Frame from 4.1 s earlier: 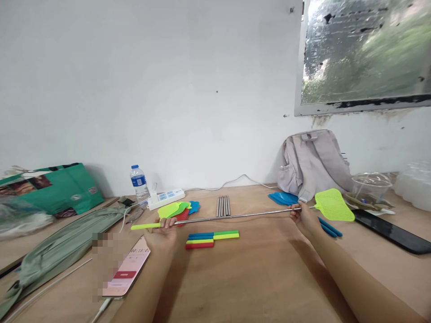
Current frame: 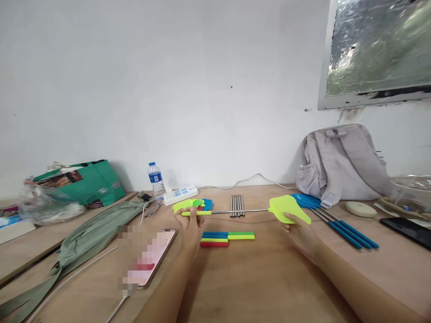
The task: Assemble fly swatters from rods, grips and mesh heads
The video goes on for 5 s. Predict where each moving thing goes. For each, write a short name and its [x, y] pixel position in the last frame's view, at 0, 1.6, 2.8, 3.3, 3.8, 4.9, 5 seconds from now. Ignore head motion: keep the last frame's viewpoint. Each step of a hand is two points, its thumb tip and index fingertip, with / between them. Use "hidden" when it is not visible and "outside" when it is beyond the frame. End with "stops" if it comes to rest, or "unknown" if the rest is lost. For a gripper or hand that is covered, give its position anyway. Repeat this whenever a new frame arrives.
yellow telescopic fly swatter: [247, 211] [266, 231] [237, 196] [284, 195] [300, 200] [320, 213] [320, 213]
right hand: [285, 212]/[287, 214] [285, 226]/[283, 225] [259, 232]/[252, 223] [275, 214]/[269, 215] [319, 214]/[315, 213] [249, 216]/[242, 214] [248, 217]/[244, 215]

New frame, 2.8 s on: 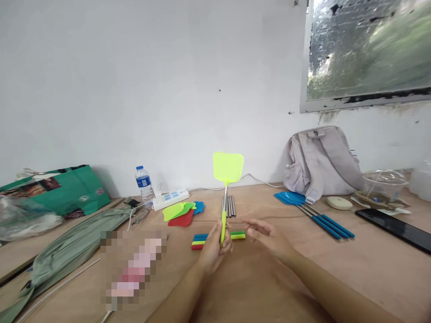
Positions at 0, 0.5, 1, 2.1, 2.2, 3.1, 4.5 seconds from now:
yellow telescopic fly swatter: [226, 197] [270, 194] [287, 198] [305, 209] stops
telescopic metal rod: [234, 205] [234, 205] [234, 205] [233, 206] [233, 206] [271, 214] [256, 230]
left hand: [221, 221]/[231, 229] [236, 234]/[242, 234] [215, 229]/[220, 232] [217, 232]/[221, 232] [223, 237]/[227, 237] [223, 243]/[229, 237] [225, 242]/[232, 239]
right hand: [248, 231]/[242, 223] [263, 213]/[258, 214] [304, 211]/[301, 210] [240, 217]/[233, 215] [239, 217]/[235, 216] [274, 213]/[278, 215] [267, 229]/[265, 230]

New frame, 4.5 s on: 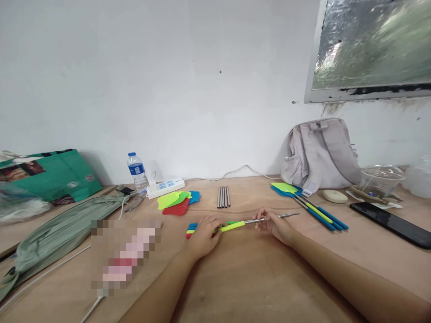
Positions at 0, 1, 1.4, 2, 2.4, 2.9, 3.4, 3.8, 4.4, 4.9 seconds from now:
telescopic metal rod: [253, 221] [240, 209] [240, 208] [232, 214] [232, 213] [236, 207] [248, 200] [243, 206] [244, 209] [243, 212]
yellow handle grip: [232, 226] [243, 235] [241, 233] [238, 238] [238, 238] [242, 226] [257, 217] [255, 220] [263, 219] [264, 220]
yellow mesh swatter head: [168, 199] [168, 199] [168, 199] [168, 199] [168, 199] [167, 201] [177, 202] [181, 201] [202, 212] [208, 216]
left hand: [220, 232]/[228, 228] [245, 244]/[242, 244] [242, 243]/[240, 242] [201, 217]/[206, 212] [178, 212]/[181, 199] [181, 209]/[175, 202] [185, 210]/[178, 202] [183, 212]/[184, 203] [201, 207]/[198, 204] [207, 210]/[205, 207]
right hand: [264, 220]/[262, 220] [232, 187]/[236, 192] [233, 188]/[244, 201] [225, 199]/[234, 212] [224, 199]/[232, 212] [235, 230]/[239, 235] [251, 216]/[252, 219] [249, 221]/[250, 222] [256, 218]/[251, 212] [256, 220]/[249, 216]

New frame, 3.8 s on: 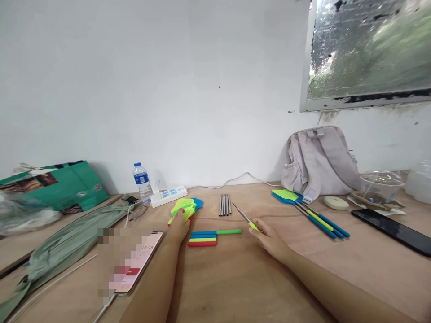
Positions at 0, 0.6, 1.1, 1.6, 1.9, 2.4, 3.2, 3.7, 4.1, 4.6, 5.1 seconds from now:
telescopic metal rod: [242, 214] [243, 217] [242, 219] [248, 227] [251, 231] [249, 233] [243, 233] [244, 229] [244, 232] [237, 233] [235, 227]
yellow handle grip: [255, 228] [263, 227] [264, 227] [270, 228] [273, 229] [269, 233] [263, 236] [262, 235] [262, 237] [254, 235] [252, 229]
yellow mesh swatter head: [183, 209] [203, 220] [209, 225] [213, 230] [217, 235] [216, 233] [208, 228] [210, 221] [206, 226] [195, 229] [191, 224]
left hand: [186, 220]/[187, 212] [203, 215]/[200, 212] [208, 218]/[207, 215] [219, 228]/[216, 221] [224, 238]/[220, 226] [224, 237]/[221, 226] [215, 234]/[208, 220] [211, 223]/[201, 201] [233, 232]/[237, 230] [229, 236]/[229, 234] [223, 230]/[224, 230]
right hand: [249, 229]/[250, 230] [256, 226]/[251, 220] [256, 228]/[250, 224] [261, 231]/[256, 228] [264, 234]/[266, 239] [259, 236]/[270, 246] [253, 237]/[254, 242] [254, 235]/[256, 240] [253, 236]/[248, 236] [247, 240]/[243, 237] [247, 232]/[248, 230]

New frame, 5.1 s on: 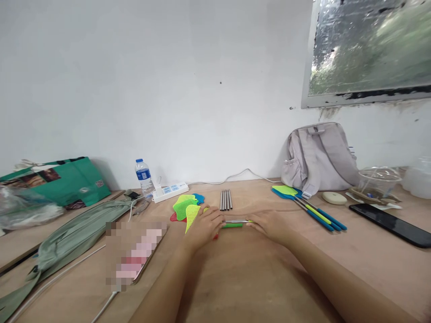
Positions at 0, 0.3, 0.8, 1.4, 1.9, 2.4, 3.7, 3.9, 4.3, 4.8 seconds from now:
telescopic metal rod: [236, 221] [233, 217] [224, 221] [219, 217] [210, 218] [211, 217] [205, 219] [205, 218] [205, 215] [208, 213]
yellow handle grip: [252, 223] [266, 217] [258, 227] [260, 223] [262, 220] [264, 221] [286, 221] [288, 218] [295, 213] [308, 208]
yellow mesh swatter head: [194, 216] [182, 214] [170, 215] [152, 215] [132, 216] [138, 214] [118, 219] [114, 220] [105, 219] [99, 220]
left hand: [225, 223]/[225, 223] [206, 217]/[208, 218] [234, 224]/[231, 225] [217, 221]/[214, 222] [197, 218]/[195, 222] [223, 224]/[224, 215] [225, 221]/[231, 219] [220, 220]/[226, 216] [212, 215]/[217, 215] [205, 214]/[209, 213]
right hand: [248, 225]/[248, 224] [262, 218]/[260, 217] [251, 228]/[248, 228] [257, 221]/[253, 220] [257, 222]/[254, 223] [256, 222]/[256, 225] [254, 223]/[256, 226] [258, 221]/[259, 223] [266, 217]/[266, 219] [278, 212]/[281, 216]

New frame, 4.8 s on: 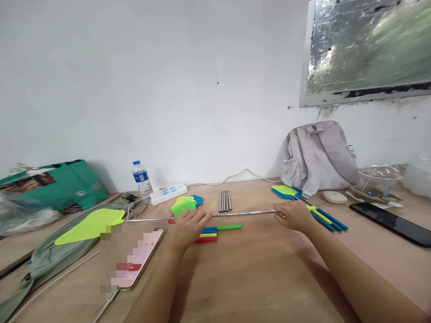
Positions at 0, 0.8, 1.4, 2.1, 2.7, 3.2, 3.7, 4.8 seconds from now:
telescopic metal rod: [207, 215] [212, 214] [212, 216] [211, 209] [221, 201] [226, 212] [228, 213] [224, 215]
yellow handle grip: [308, 208] [317, 206] [316, 208] [312, 208] [314, 206] [316, 205] [319, 208] [277, 215]
yellow mesh swatter head: [93, 225] [96, 224] [99, 226] [100, 211] [107, 196] [116, 223] [130, 220] [156, 215]
left hand: [204, 216]/[208, 215] [200, 215]/[203, 216] [197, 218]/[200, 217] [190, 213]/[191, 210] [138, 208]/[148, 202] [114, 218]/[120, 209] unknown
right hand: [278, 213]/[281, 217] [286, 210]/[289, 214] [286, 211]/[289, 215] [281, 210]/[282, 212] [299, 204]/[302, 206] [307, 204]/[310, 207] [311, 208]/[315, 211] [277, 217]/[275, 218]

